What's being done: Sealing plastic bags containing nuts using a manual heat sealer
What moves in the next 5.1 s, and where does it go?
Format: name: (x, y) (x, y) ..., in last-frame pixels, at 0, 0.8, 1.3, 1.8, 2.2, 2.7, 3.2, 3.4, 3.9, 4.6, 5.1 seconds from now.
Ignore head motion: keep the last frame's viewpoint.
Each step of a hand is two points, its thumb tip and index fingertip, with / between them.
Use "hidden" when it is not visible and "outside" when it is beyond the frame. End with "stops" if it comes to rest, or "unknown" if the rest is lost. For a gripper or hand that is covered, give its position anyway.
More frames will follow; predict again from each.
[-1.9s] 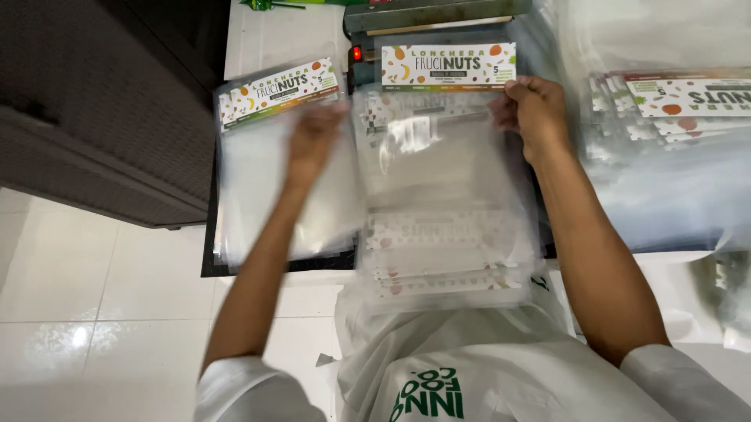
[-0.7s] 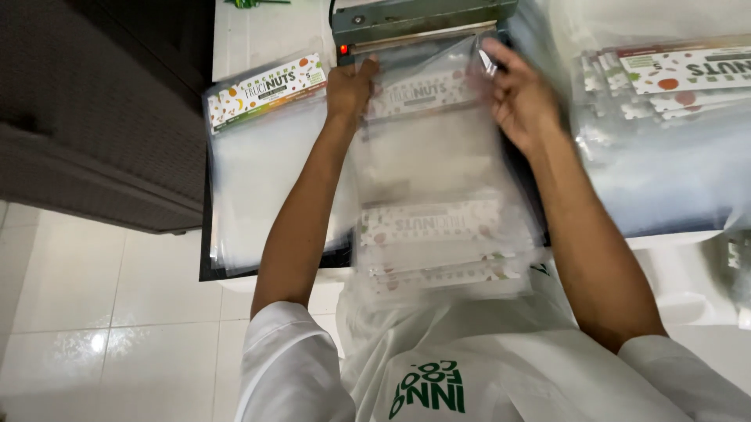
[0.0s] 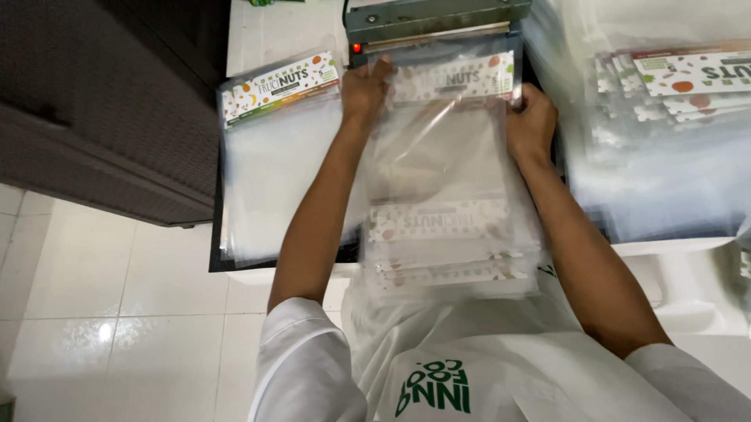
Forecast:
clear plastic bag with FruciNuts label: (444, 105) (295, 153) (291, 151) (291, 151) (291, 151) (291, 151) (291, 151) hidden hidden hidden hidden
clear plastic bag with FruciNuts label: (448, 162) (455, 148) (446, 127) (441, 102) (443, 107) (444, 105) (381, 136) (307, 148) (290, 156) stops
clear plastic bag with FruciNuts label: hidden hidden hidden hidden hidden (446, 162) (447, 161) (453, 145) (444, 139) (444, 98) (443, 102)
left hand: (387, 56)/(392, 73) (279, 129)/(229, 125) (384, 73)/(394, 94) (382, 55)/(378, 84) (384, 51)/(389, 72) (384, 51)/(390, 70) (327, 104)/(325, 113) (266, 125)/(244, 137) (389, 93)/(386, 121) (388, 54)/(376, 83) (390, 48)/(382, 75)
right hand: (493, 100)/(505, 108) (507, 79)/(505, 88) (502, 70)/(495, 78) (503, 47)/(491, 50) (482, 111)/(494, 116) (502, 98)/(500, 95) (492, 106)/(495, 102) (498, 94)/(499, 89) (492, 68)/(487, 71) (496, 46)/(491, 55) (500, 103)/(500, 76)

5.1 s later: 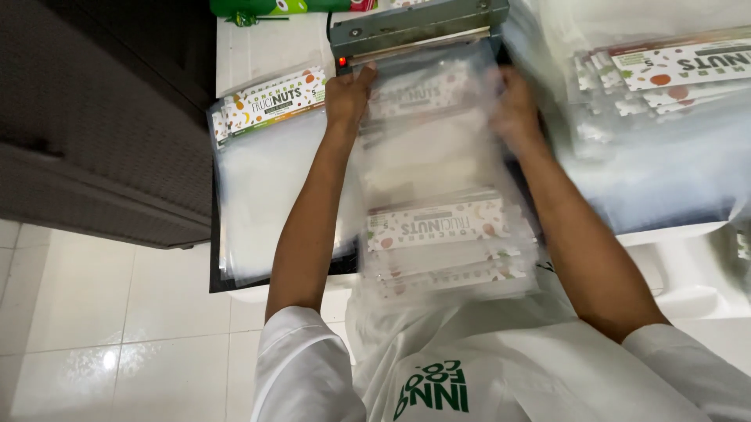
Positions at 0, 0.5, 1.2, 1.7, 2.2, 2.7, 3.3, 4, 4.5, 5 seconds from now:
clear plastic bag with FruciNuts label: (429, 111) (435, 113) (306, 164) (283, 175) (283, 175) (283, 175) (283, 175) hidden hidden hidden
clear plastic bag with FruciNuts label: hidden (441, 172) (441, 159) (434, 155) (432, 128) (429, 108) (433, 111) (310, 163) (284, 175) (284, 175)
clear plastic bag with FruciNuts label: hidden hidden hidden hidden hidden hidden (445, 170) (453, 153) (437, 147) (432, 108)
left hand: (374, 62)/(368, 89) (374, 65)/(365, 93) (270, 137)/(258, 150) (372, 107)/(382, 127) (374, 71)/(370, 97) (373, 62)/(371, 93) (373, 65)/(368, 90) (279, 134)/(273, 155) (362, 108)/(375, 126) (369, 68)/(380, 90)
right hand: (486, 108)/(484, 81) (487, 104)/(485, 106) (489, 90)/(489, 90) (478, 75)/(475, 76) (478, 66)/(473, 77) (497, 73)/(480, 55) (483, 108)/(490, 115) (500, 89)/(504, 83) (479, 64)/(476, 67) (480, 54)/(476, 62)

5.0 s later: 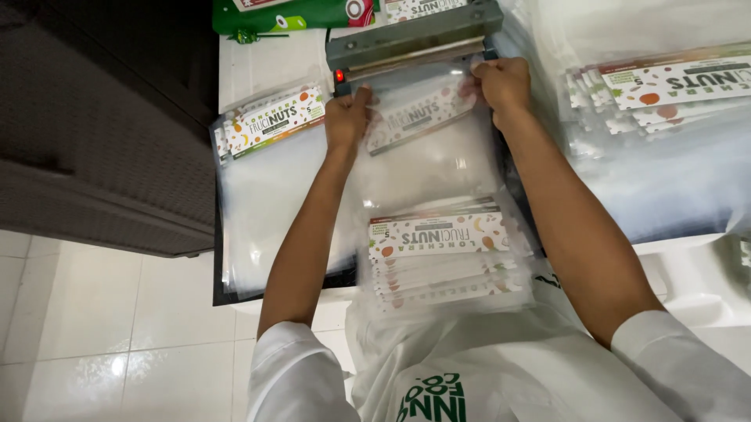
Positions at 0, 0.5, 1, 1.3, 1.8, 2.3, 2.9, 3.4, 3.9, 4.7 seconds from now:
clear plastic bag with FruciNuts label: (428, 123) (429, 123) (429, 123) (432, 122) (298, 177) (284, 191) stops
clear plastic bag with FruciNuts label: hidden hidden (441, 178) (444, 178) (447, 166) (431, 151) (427, 121) (426, 119) (424, 118) (326, 176)
left hand: (367, 84)/(377, 104) (369, 80)/(371, 101) (370, 83)/(373, 98) (372, 88)/(374, 104) (260, 159)/(240, 173) (365, 108)/(379, 126) (360, 81)/(364, 111) (361, 77)/(358, 104) (362, 75)/(365, 98) (288, 156)/(288, 172)
right hand: (476, 68)/(472, 76) (490, 99)/(481, 80) (490, 108)/(482, 109) (495, 113)/(485, 109) (485, 91)/(482, 101) (471, 66)/(470, 85) (467, 55)/(469, 68) (473, 50)/(474, 76) (472, 49)/(471, 73) (440, 127)/(442, 135)

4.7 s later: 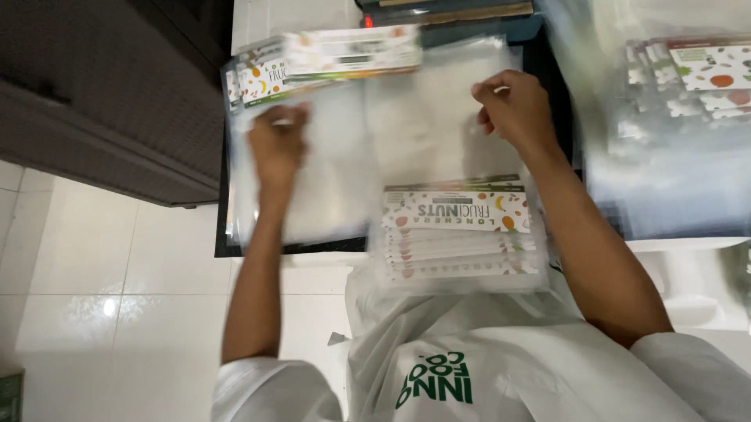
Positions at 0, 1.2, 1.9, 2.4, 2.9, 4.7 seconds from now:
clear plastic bag with FruciNuts label: (346, 131) (316, 161) stops
stack of clear labelled plastic bags: (452, 166) (446, 168) (441, 163) (482, 112) (500, 29) (468, 152)
left hand: (307, 105)/(304, 123) (383, 128)/(374, 111) (376, 121)/(368, 108) (329, 111)/(377, 86) (389, 145)/(405, 88) (511, 53)/(522, 36)
right hand: (476, 90)/(476, 100) (488, 132)/(511, 118) (478, 132)/(493, 110) (586, 76)/(625, 53) unknown

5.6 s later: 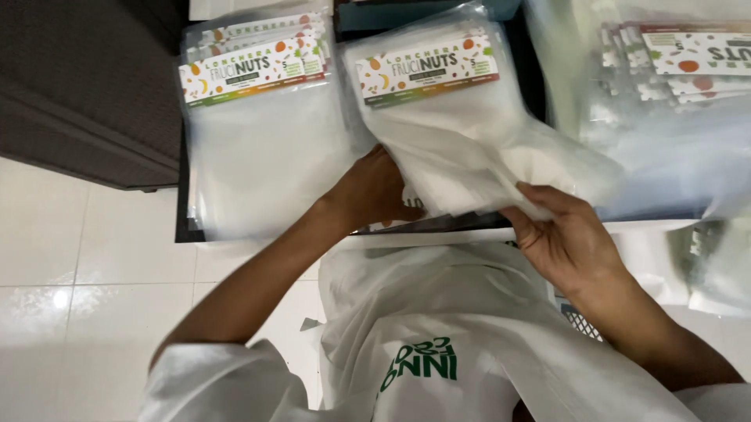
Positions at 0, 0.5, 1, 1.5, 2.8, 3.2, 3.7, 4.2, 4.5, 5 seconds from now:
stack of clear labelled plastic bags: (452, 129) (447, 113) (445, 110) (446, 111) (460, 146) (475, 164) (465, 161) (449, 165) stops
clear plastic bag with FruciNuts label: (399, 205) (461, 206) (383, 180) (390, 194) hidden (441, 135) (448, 134) (436, 137) (433, 133) (441, 126)
left hand: (419, 223)/(425, 168) (470, 219)/(484, 185) (486, 243)/(467, 209) (475, 224)/(467, 202) unknown
right hand: (524, 183)/(514, 181) (531, 160)/(504, 148) (536, 157)/(509, 143) (539, 157)/(511, 140) (502, 201)/(492, 193) (502, 234)/(487, 234) (489, 234)/(481, 236) (496, 290)/(485, 291) (501, 117)/(525, 88) (510, 38)/(497, 48)

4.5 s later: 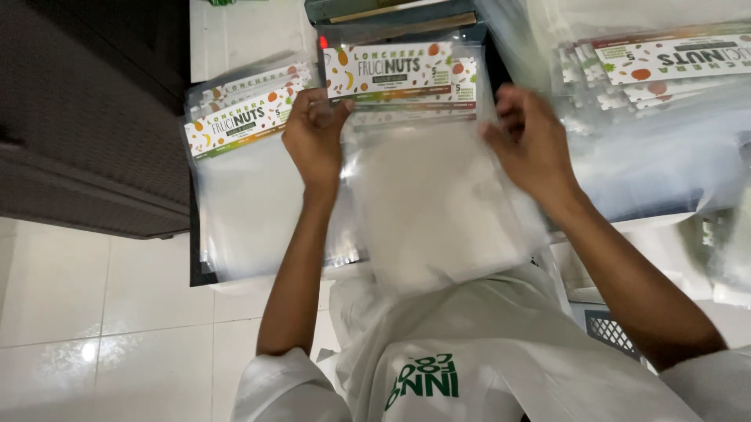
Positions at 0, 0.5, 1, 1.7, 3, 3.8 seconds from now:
clear plastic bag with FruciNuts label: (420, 152) (427, 145) (424, 148) (432, 148) (418, 86) (416, 93)
left hand: (352, 107)/(330, 101) (347, 103)/(358, 111) (351, 87)/(354, 86) (350, 91)/(356, 105) (350, 44)/(343, 70) (348, 55)/(346, 84)
right hand: (482, 131)/(501, 102) (482, 59)/(472, 69) (480, 69)/(473, 78) (488, 56)/(480, 69) (481, 48)/(487, 28) (486, 110)/(487, 103)

